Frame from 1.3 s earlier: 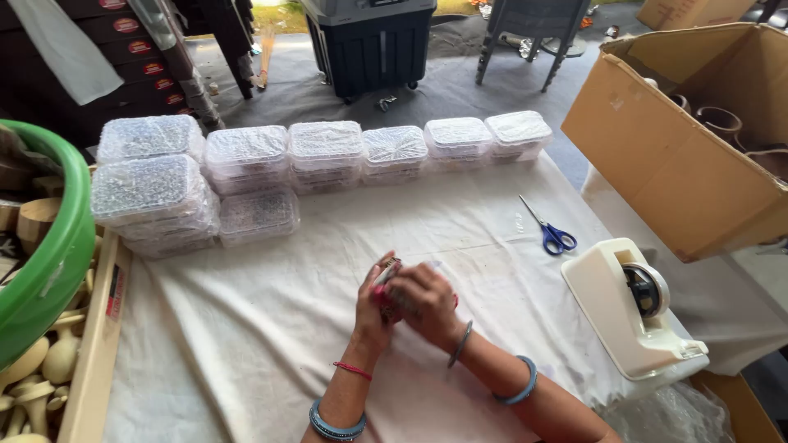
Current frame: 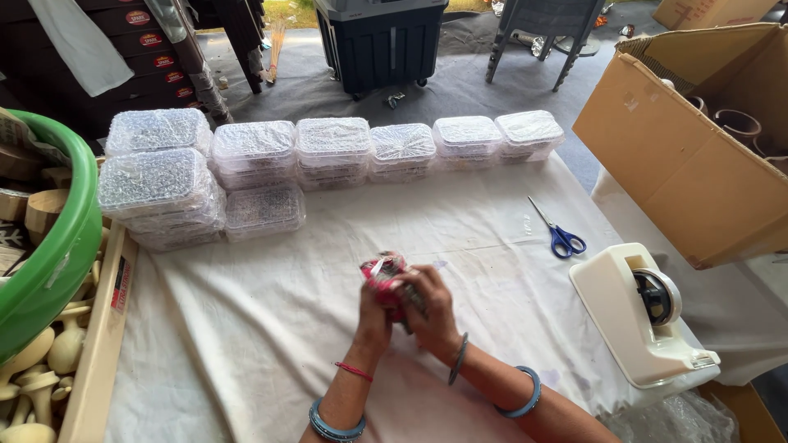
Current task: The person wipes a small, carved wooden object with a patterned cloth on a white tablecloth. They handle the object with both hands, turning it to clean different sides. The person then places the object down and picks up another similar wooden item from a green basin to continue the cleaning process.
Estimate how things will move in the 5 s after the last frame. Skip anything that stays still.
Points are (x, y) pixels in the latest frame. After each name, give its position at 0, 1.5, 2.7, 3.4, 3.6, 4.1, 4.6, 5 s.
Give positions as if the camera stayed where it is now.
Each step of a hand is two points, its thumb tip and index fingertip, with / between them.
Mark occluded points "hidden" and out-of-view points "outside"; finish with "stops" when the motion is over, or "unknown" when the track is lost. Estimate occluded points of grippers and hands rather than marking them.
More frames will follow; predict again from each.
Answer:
carved wooden printing block: hidden hidden (401, 290) (391, 289) (386, 275) (386, 305) (407, 290) (392, 274)
red patterned cloth: (392, 287) (416, 274) (415, 262) (393, 287) (386, 307) (390, 279) (434, 275) (408, 276)
left hand: (372, 274)/(394, 266) (400, 274)/(412, 259) (380, 270)/(396, 253) (384, 263)/(400, 260) (366, 270)/(384, 251) (370, 273)/(390, 263) (392, 267)/(410, 258) (376, 264)/(387, 257)
right hand: (395, 295)/(393, 281) (424, 270)/(423, 258) (421, 262)/(421, 248) (409, 297)/(404, 276) (391, 325)/(380, 307) (395, 276)/(396, 258) (437, 248)/(429, 251) (405, 278)/(406, 260)

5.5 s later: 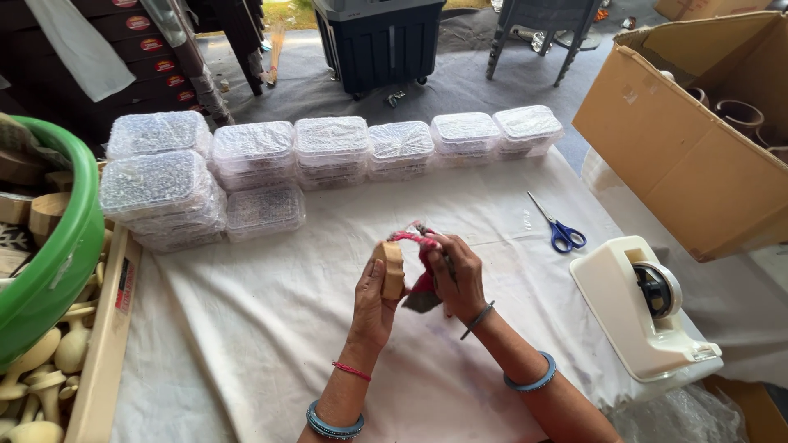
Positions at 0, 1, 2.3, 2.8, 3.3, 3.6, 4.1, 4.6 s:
carved wooden printing block: (392, 271) (390, 265) (393, 269) (391, 271) (391, 281) (402, 294) (385, 287) (381, 283)
red patterned cloth: (424, 268) (399, 287) (397, 295) (415, 303) (421, 278) (415, 282) (401, 279) (393, 279)
left hand: (377, 261)/(387, 243) (373, 268)/(391, 261) (374, 266)/(393, 257) (371, 270)/(390, 257) (362, 261)/(392, 267) (383, 266)/(406, 265) (366, 265)/(386, 266) (352, 268)/(372, 260)
right hand: (429, 250)/(428, 239) (394, 300)/(382, 282) (394, 303)/(397, 291) (397, 316)/(393, 300) (420, 256)/(415, 246) (403, 276)/(407, 260) (402, 283)/(394, 261) (386, 293)/(391, 259)

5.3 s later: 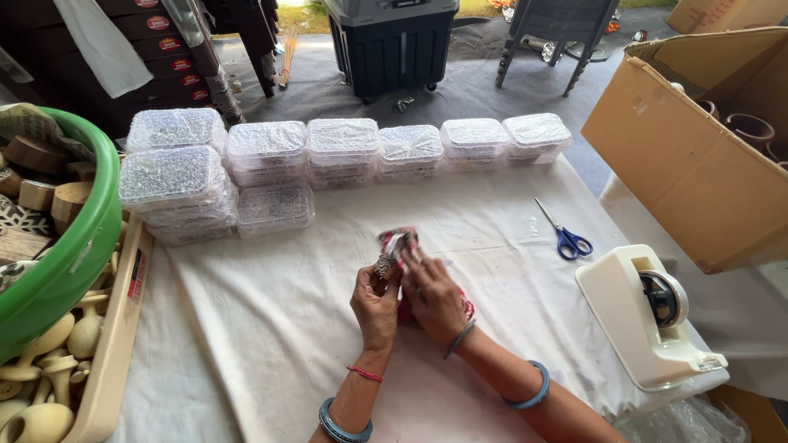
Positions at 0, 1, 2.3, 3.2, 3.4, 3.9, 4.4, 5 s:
carved wooden printing block: (383, 272) (387, 291) (390, 282) (387, 285) (393, 282) (411, 273) (398, 277) (386, 262)
red patterned cloth: (401, 261) (390, 278) (427, 279) (406, 284) (391, 287) (424, 257) (397, 260) (417, 273)
left hand: (398, 273)/(388, 268) (362, 261)/(383, 245) (388, 269)/(398, 251) (367, 264)/(386, 250) (356, 269)/(378, 258) (414, 276)/(408, 253) (388, 266)/(398, 251) (367, 265)/(395, 259)
right hand: (406, 279)/(407, 247) (404, 288)/(392, 267) (434, 253)/(428, 242) (413, 275)/(413, 262) (382, 313)/(389, 272) (432, 253)/(433, 239) (409, 281)/(400, 254) (424, 274)/(419, 254)

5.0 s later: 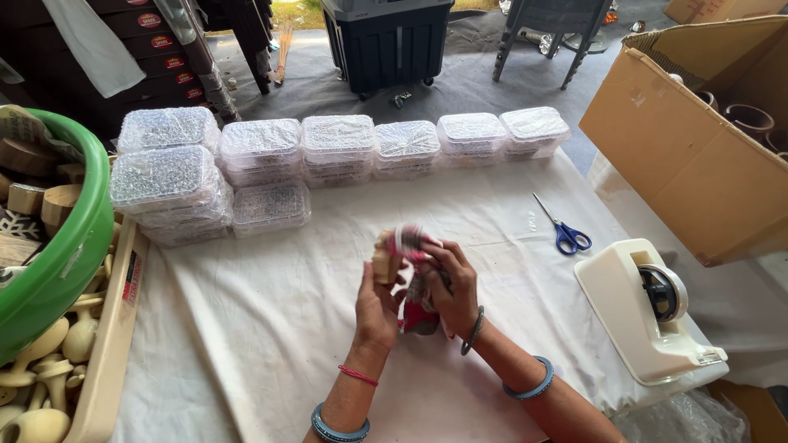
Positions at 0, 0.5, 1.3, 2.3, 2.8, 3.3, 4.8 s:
carved wooden printing block: (385, 260) (426, 279) (412, 277) (418, 309) (411, 317) (417, 300) (407, 312)
red patterned cloth: (416, 271) (436, 283) (431, 270) (422, 279) (418, 293) (418, 300) (404, 287)
left hand: (366, 263)/(394, 257) (412, 277)/(432, 289) (419, 283)/(401, 248) (401, 278)/(419, 290) (399, 274)/(414, 283) (399, 270)/(421, 273) (382, 269)/(403, 266)
right hand: (423, 271)/(418, 251) (441, 247)/(438, 244) (418, 258)/(431, 230) (422, 258)/(422, 256) (410, 270)/(416, 271) (414, 265)/(419, 268) (405, 290)/(411, 283)

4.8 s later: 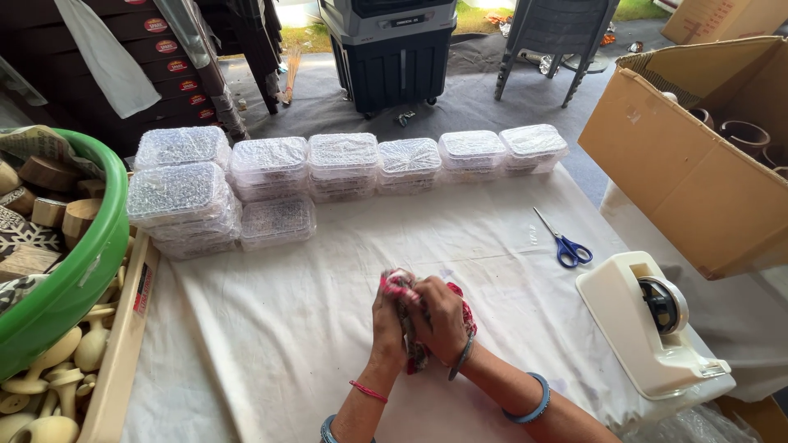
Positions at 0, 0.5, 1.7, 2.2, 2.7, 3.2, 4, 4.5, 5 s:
carved wooden printing block: (410, 322) (409, 302) (392, 292) (418, 282) (402, 292) (406, 279) (407, 281) (394, 295) (390, 286)
red patterned cloth: (406, 298) (416, 298) (411, 292) (430, 311) (412, 280) (408, 283) (436, 280) (409, 288) (412, 287)
left hand: (386, 280)/(406, 277) (403, 285)/(412, 288) (380, 279)/(383, 262) (419, 297)/(412, 278) (410, 298)/(396, 274) (410, 298)/(399, 278) (412, 295)/(395, 282) (386, 285)/(389, 272) (395, 288)/(392, 269)
right hand: (408, 300)/(414, 294) (422, 277)/(420, 281) (395, 298)/(404, 274) (440, 261)/(443, 280) (410, 287)/(411, 280) (414, 289)/(412, 277) (437, 265)/(437, 253) (401, 307)/(399, 290) (413, 296)/(410, 284)

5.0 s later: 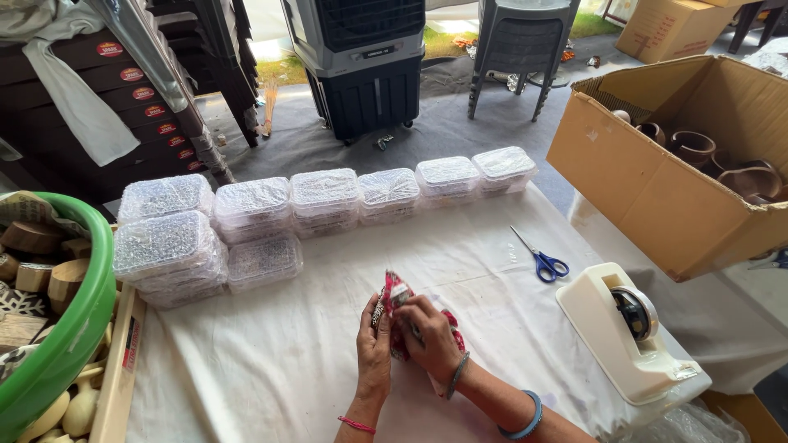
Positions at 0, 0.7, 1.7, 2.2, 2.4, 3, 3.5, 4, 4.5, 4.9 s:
carved wooden printing block: (380, 313) (390, 297) (401, 342) (374, 329) (402, 349) (388, 317) (383, 315) (386, 312) (375, 337) hidden
red patterned cloth: (401, 313) (415, 348) (403, 329) (394, 336) (407, 324) (404, 346) (410, 347) (414, 347) (390, 329) (391, 329)
left hand: (385, 314)/(381, 295) (386, 315)/(379, 292) (383, 317)/(402, 309) (355, 312)/(376, 305) (379, 314)/(406, 308) (371, 309)/(382, 293) (384, 311)/(386, 304) (375, 305)/(384, 288) (344, 315)/(382, 308) (351, 313)/(388, 304)
right hand: (403, 322)/(399, 310) (395, 318)/(398, 298) (397, 322)/(401, 308) (376, 353)/(390, 347) (395, 316)/(405, 311) (380, 337)/(391, 295) (385, 339)/(404, 321) (399, 321)/(420, 320) (387, 346)/(374, 328) (391, 339)/(383, 323)

